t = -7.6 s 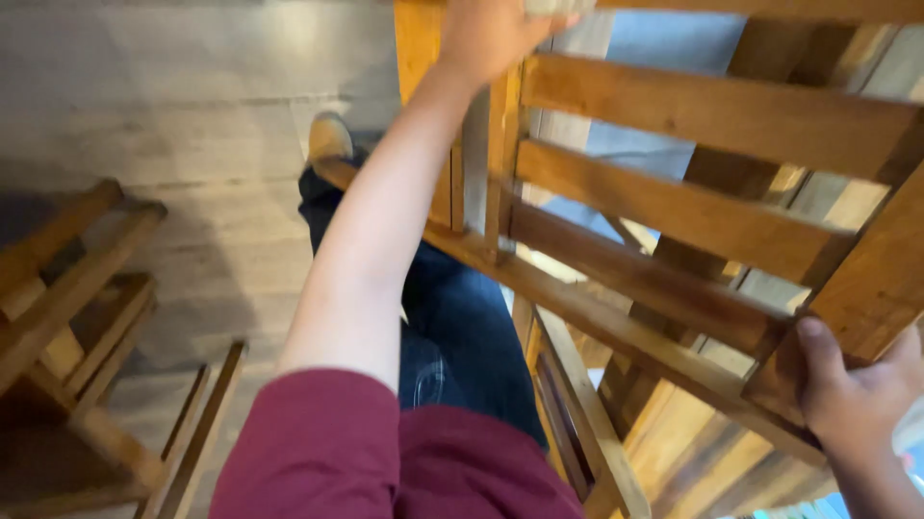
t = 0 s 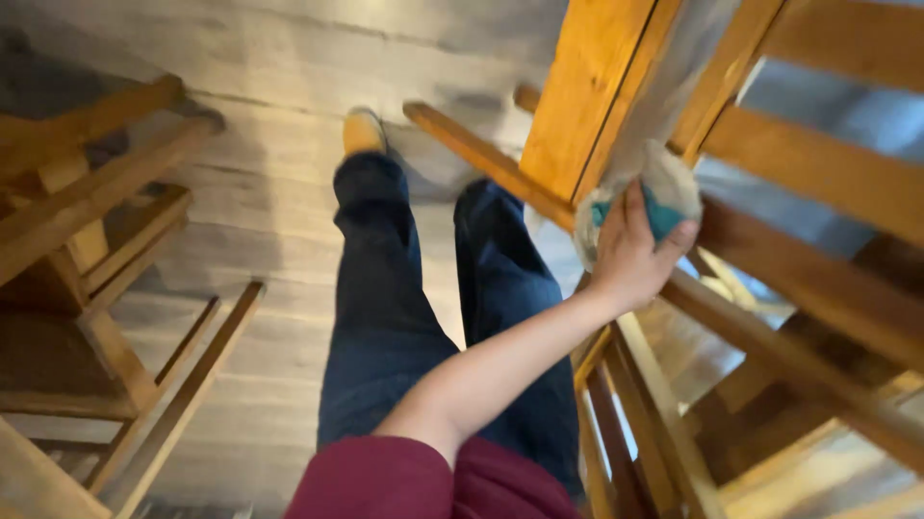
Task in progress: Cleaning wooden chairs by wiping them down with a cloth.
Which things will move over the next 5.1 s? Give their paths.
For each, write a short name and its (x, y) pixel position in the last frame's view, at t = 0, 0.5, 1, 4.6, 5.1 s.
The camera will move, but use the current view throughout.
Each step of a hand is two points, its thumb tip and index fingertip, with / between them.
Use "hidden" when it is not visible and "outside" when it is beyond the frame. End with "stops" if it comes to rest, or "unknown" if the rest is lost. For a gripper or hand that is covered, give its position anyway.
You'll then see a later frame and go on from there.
orange, white and teal cloth: (642, 206) (722, 23) (742, 19) (772, 304) (810, 323)
left hand: (689, 228)/(635, 179) (761, 16)/outside (781, 16)/outside (777, 334)/(805, 318) (817, 334)/(831, 329)

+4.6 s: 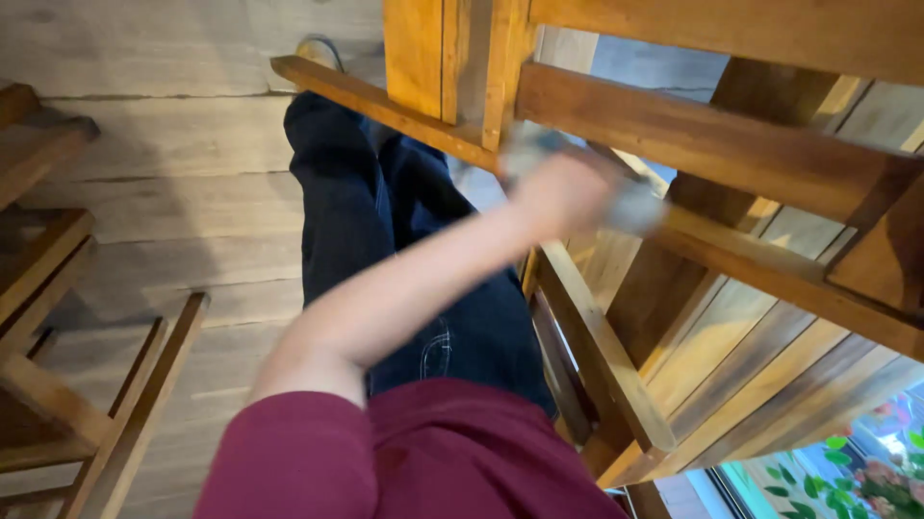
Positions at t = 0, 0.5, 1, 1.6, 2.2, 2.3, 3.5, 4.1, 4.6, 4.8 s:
wooden chair with slatted back: hidden hidden (589, 11) (576, 49) (613, 65) (606, 61) (577, 49) (576, 54) (597, 22) (612, 46)
orange, white and teal cloth: (585, 180) (630, 190) (677, 217) (564, 131) (555, 116) (557, 124) (668, 40) (563, 29) outside outside
left hand: (599, 207)/(615, 184) (639, 197)/(647, 188) (703, 241)/(716, 228) (599, 169)/(595, 95) (579, 142)/(568, 106) (633, 152)/(607, 122) (729, 73)/(684, 42) (596, 37)/(578, 15) outside outside

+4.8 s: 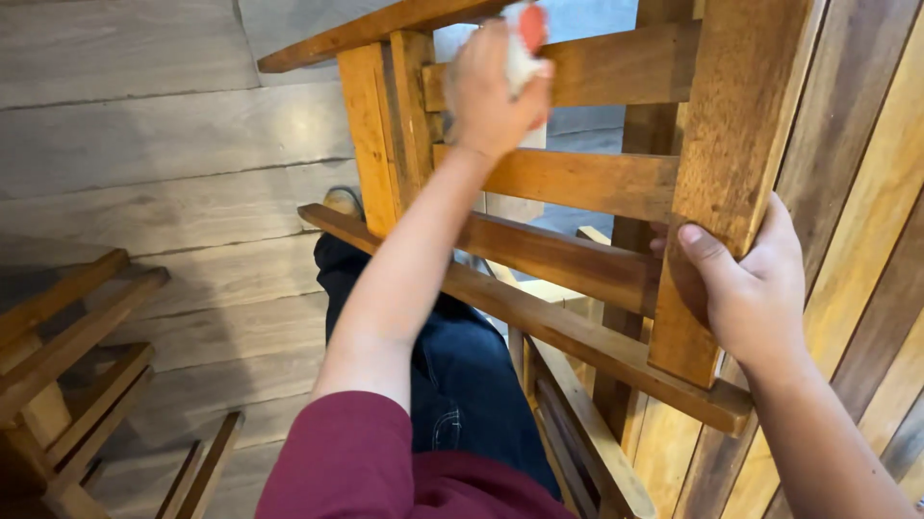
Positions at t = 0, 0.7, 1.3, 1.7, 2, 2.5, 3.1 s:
wooden chair with slatted back: (491, 170) (306, 155) outside outside outside outside outside
orange, white and teal cloth: (517, 46) (241, 140) outside (333, 219) (76, 223) outside (126, 156)
left hand: (545, 66)/(508, 26) (239, 186)/(275, 178) outside (47, 348)/outside (13, 255)/outside outside outside
right hand: (690, 228)/(712, 193) (310, 305)/(358, 184) outside/(3, 243) (333, 250)/(337, 229) (46, 304)/(91, 195) outside (102, 155)/(113, 150)

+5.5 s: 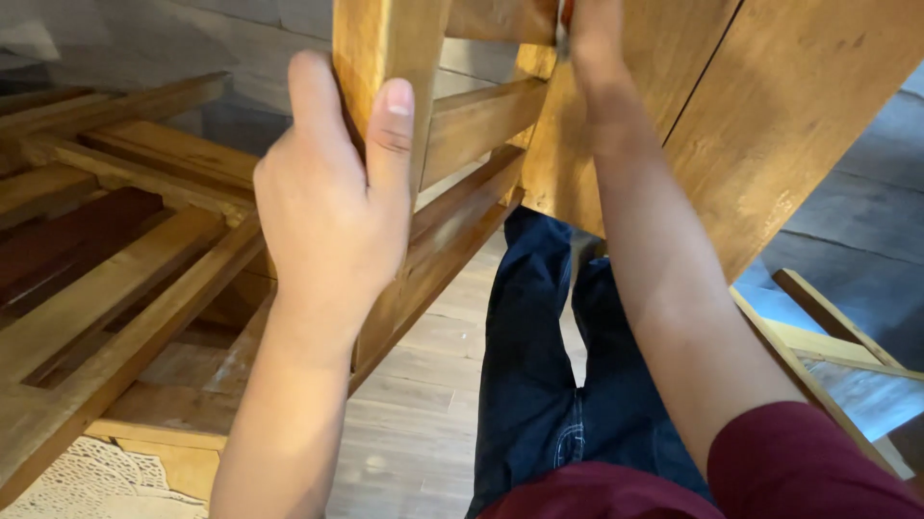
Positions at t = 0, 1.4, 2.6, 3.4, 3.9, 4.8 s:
wooden chair with slatted back: (556, 79) (559, 136) (600, 72) (690, 75) (744, 60) outside
orange, white and teal cloth: hidden (516, 131) (485, 268) (577, 58) (605, 193) (576, 147)
left hand: (404, 88)/(348, 90) (376, 72)/(357, 84) (410, 128)/(360, 123) (471, 99)/(418, 102) (484, 92)/(420, 85) (497, 95)/(387, 87)

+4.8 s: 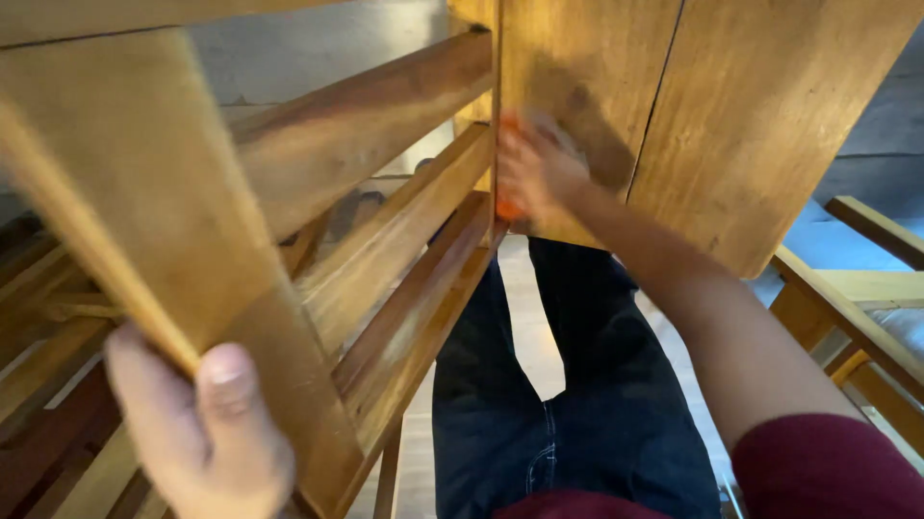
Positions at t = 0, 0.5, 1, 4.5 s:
orange, white and teal cloth: (523, 166) (595, 196) hidden (521, 221)
left hand: (232, 360)/(197, 313) (238, 366)/(204, 318) (211, 397)/(165, 336) unknown
right hand: (515, 185)/(499, 157) (593, 186)/(605, 150) unknown

